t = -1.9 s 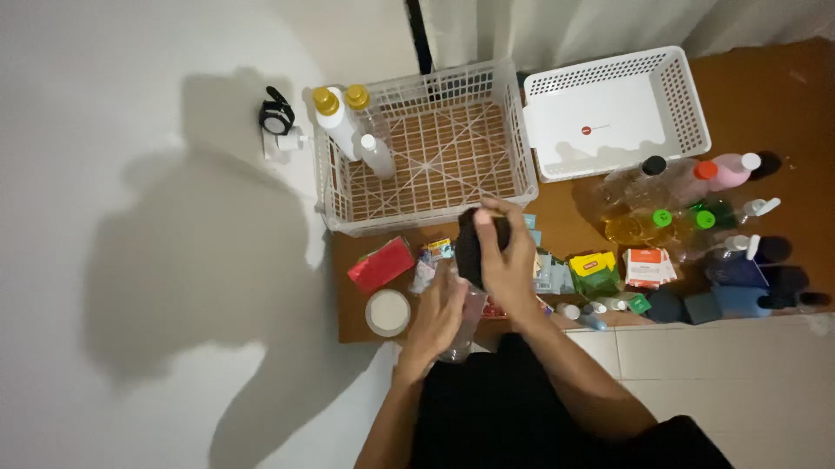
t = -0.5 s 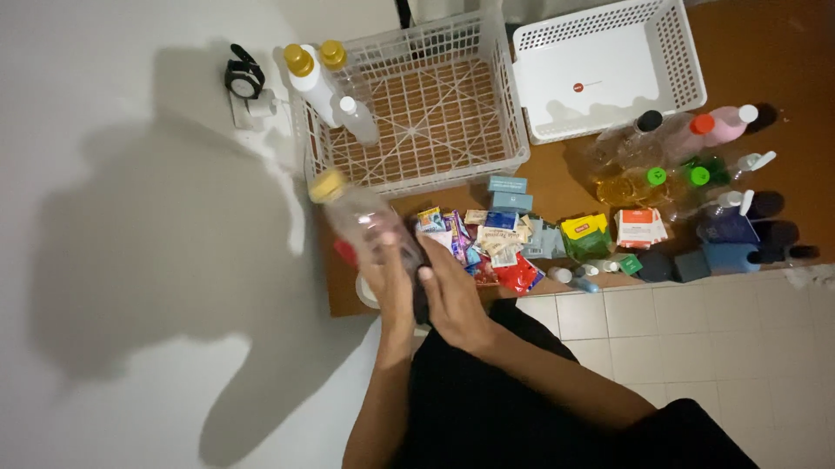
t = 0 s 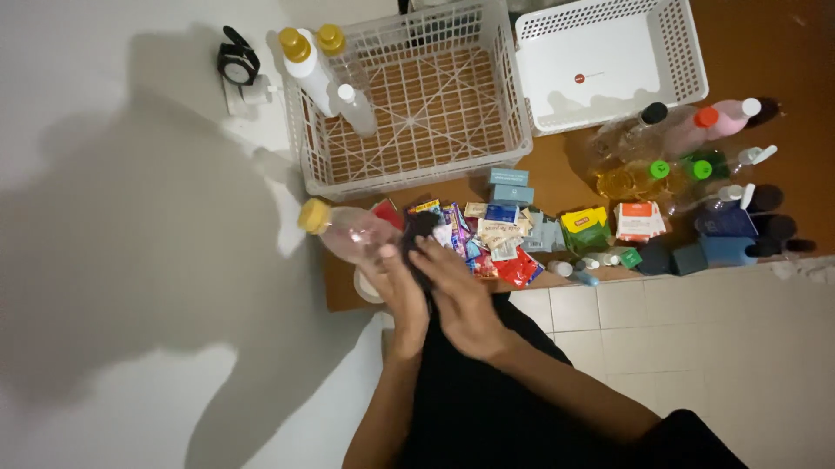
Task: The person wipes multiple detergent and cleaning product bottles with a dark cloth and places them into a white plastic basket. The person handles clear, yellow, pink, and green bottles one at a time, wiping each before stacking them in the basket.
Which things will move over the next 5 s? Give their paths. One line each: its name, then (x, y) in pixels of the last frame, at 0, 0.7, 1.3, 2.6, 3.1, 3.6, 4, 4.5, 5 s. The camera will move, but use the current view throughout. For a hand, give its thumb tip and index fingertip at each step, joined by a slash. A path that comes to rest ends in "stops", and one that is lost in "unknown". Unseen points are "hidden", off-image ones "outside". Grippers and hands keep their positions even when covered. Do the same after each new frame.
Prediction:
dark cloth: (419, 237) (456, 213) hidden (463, 230) (463, 230) (463, 230) (463, 230) (463, 230) hidden
clear bottle with yellow cap: (356, 236) (356, 233) (333, 127) (324, 107) stops
clear bottle with black cap: (622, 137) (622, 137) (622, 137) (622, 137) (622, 137) (622, 137) (622, 137) (644, 140) (500, 192)
left hand: (387, 247)/(359, 233) (405, 242)/(360, 214) (371, 139)/(320, 127) (352, 118)/(316, 122) (362, 138)/(321, 141) (484, 208)/(483, 195) (587, 195)/(584, 181) (601, 182)/(597, 165) (520, 223)/(486, 167)
right hand: (441, 286)/(415, 255) (440, 234)/(435, 206) (372, 163)/(366, 125) (365, 123)/(365, 91) (385, 139)/(393, 103) (508, 208)/(517, 197) (663, 153)/(682, 130) (648, 139)/(665, 119) (532, 179)/(544, 132)

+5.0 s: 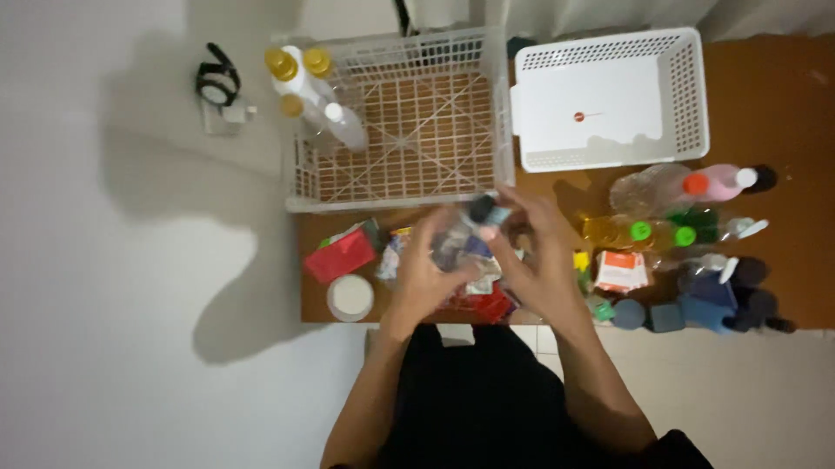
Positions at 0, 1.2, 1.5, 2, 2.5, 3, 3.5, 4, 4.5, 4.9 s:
dark cloth: hidden (412, 241) (358, 252) (366, 236) (398, 232) (411, 205) (393, 232) (403, 262) (408, 227) (354, 250)
clear bottle with black cap: (463, 234) (369, 265) (408, 305) (401, 302) (384, 296) (391, 296) (366, 248) (333, 246) (405, 286) (397, 264)
left hand: (478, 268)/(451, 209) (359, 261)/(346, 228) (370, 261)/(396, 233) (392, 273)/(397, 233) (407, 290)/(401, 257) (370, 277)/(392, 243) (365, 259)/(339, 222) (325, 250)/(288, 232) (367, 253)/(402, 244) (360, 258)/(391, 253)
right hand: (485, 233)/(500, 189) (427, 262)/(427, 256) (376, 282)/(370, 267) (376, 240)/(377, 206) (383, 243)/(381, 233) (425, 210)/(418, 197) (413, 231)/(393, 239) (411, 266)/(404, 267) (380, 222)/(388, 196) (364, 268)/(351, 218)

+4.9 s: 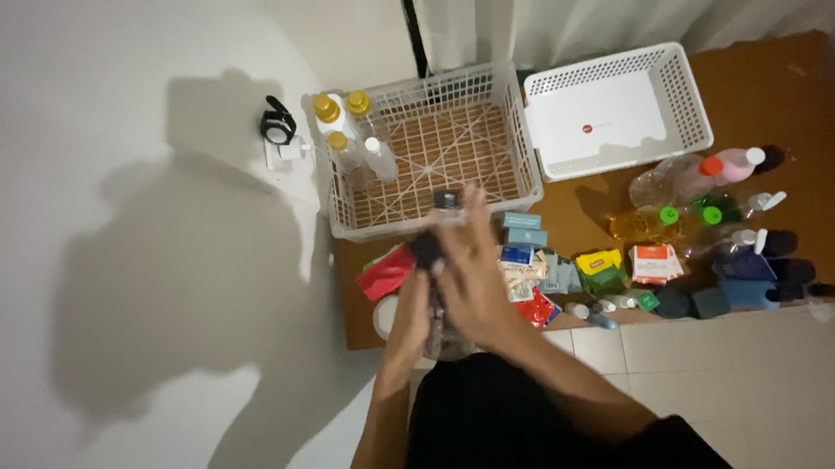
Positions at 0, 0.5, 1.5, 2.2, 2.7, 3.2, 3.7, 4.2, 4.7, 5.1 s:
dark cloth: (428, 250) (474, 246) (461, 226) (438, 304) (411, 339) (441, 309) (464, 270) (465, 259) stops
clear bottle with black cap: (447, 278) (449, 320) (448, 295) (350, 282) (375, 286) (398, 281) (406, 291) (414, 153) (402, 115) (401, 115)
left hand: (417, 271)/(441, 266) (435, 297)/(465, 287) (407, 263)/(438, 260) (364, 304)/(321, 274) (336, 283)/(386, 264) (389, 293)/(403, 270) (423, 311)/(402, 275) (435, 167)/(398, 143) (424, 139)/(390, 129) (425, 143)/(394, 132)
right hand: (434, 269)/(423, 220) (482, 228)/(470, 203) (449, 218)/(435, 228) (449, 291)/(428, 301) (435, 334)/(414, 315) (434, 327)/(408, 293) (475, 278)/(470, 255) (419, 182)/(432, 150) (397, 138)/(416, 108) (395, 136)/(414, 99)

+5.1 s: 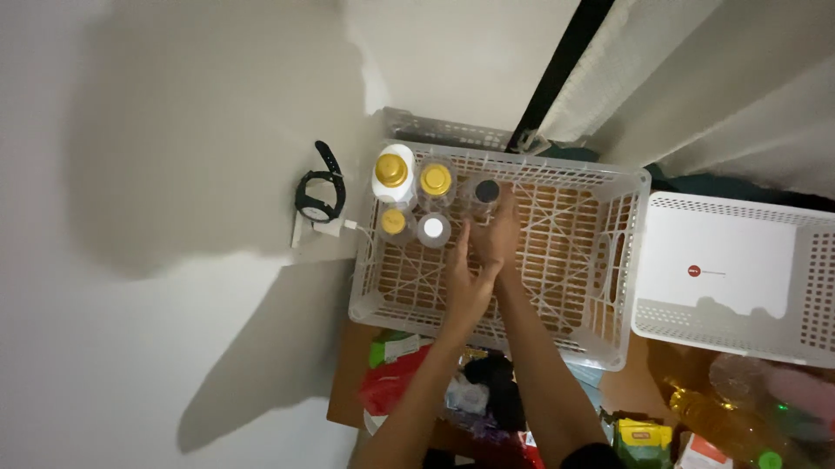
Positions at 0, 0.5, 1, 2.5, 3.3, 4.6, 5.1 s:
dark cloth: (497, 386) (497, 386) (497, 386) (479, 380) outside outside (471, 461)
yellow bottle with green cap: (718, 425) (718, 425) (718, 425) (410, 396) (453, 365) (464, 427) (410, 400)
left hand: (500, 259)/(467, 220) (481, 330)/(456, 281) (598, 456)/(605, 427) (438, 447)/(414, 399) (434, 405)/(457, 379) (458, 459)/(482, 410) outside/(379, 386)
right hand: (464, 213)/(504, 181) (474, 270)/(506, 247) outside (473, 401)/(493, 377) outside outside outside/(492, 436)

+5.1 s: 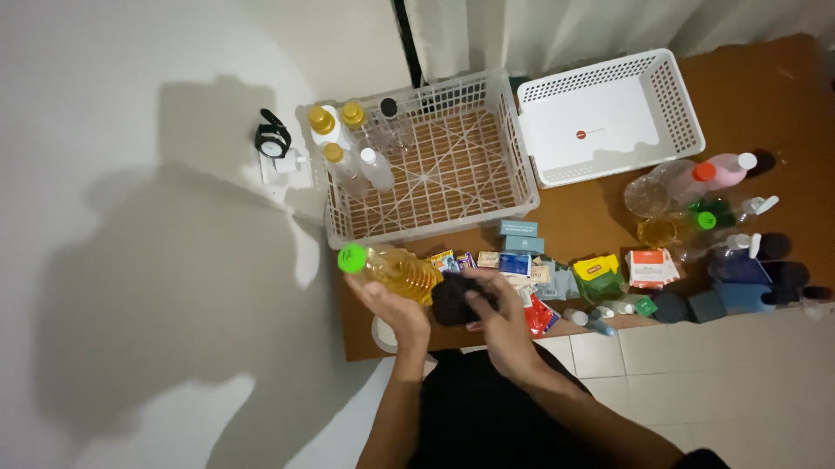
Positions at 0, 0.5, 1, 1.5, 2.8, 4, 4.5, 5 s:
dark cloth: (458, 298) (480, 271) (460, 272) (448, 250) (461, 243) (446, 231) (413, 290) (464, 281)
yellow bottle with green cap: (394, 271) (460, 306) (465, 324) (453, 321) (463, 312) (452, 310) (396, 266) (387, 282)
left hand: (365, 288)/(359, 251) (430, 256)/(465, 252) (452, 267)/(468, 265) (418, 259)/(457, 240) (433, 258)/(460, 257) (432, 267)/(447, 253) (366, 268)/(409, 252) (340, 276)/(378, 254)
right hand: (471, 295)/(466, 273) (458, 235)/(458, 216) (441, 247)/(440, 237) (462, 269)/(463, 229) (456, 228)/(450, 223) (452, 240)/(454, 208) (436, 316)/(417, 287) (478, 303)/(466, 277)

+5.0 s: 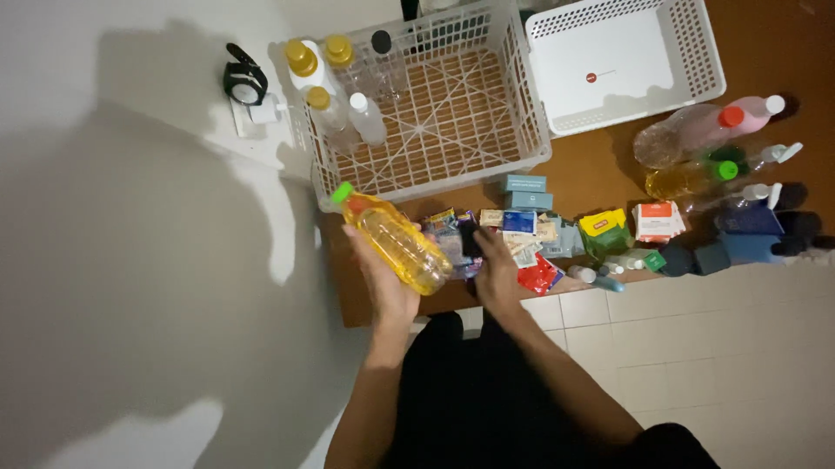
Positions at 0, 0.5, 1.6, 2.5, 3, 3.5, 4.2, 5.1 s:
dark cloth: (470, 238) hidden (489, 242) (489, 242) (489, 242) (489, 242) (487, 237) (470, 219)
yellow bottle with green cap: (394, 241) (424, 204) (411, 117) (403, 111) stops
large clear bottle with red cap: (684, 134) (684, 134) (684, 134) (684, 134) (687, 135) (691, 134) (427, 203) (440, 195)
left hand: (345, 235)/(383, 211) (452, 212)/(416, 192) (432, 130)/(396, 114) (537, 178)/(534, 154) (660, 166)/(660, 138) (642, 170)/(632, 135) (459, 224)/(407, 177) (449, 203)/(436, 164)
right hand: (485, 261)/(473, 234) (454, 234)/(455, 189) (401, 126)/(418, 106) (579, 171)/(592, 154) (716, 133)/(737, 114) (720, 130)/(740, 111) (499, 196)/(509, 181) (477, 240)/(470, 229)

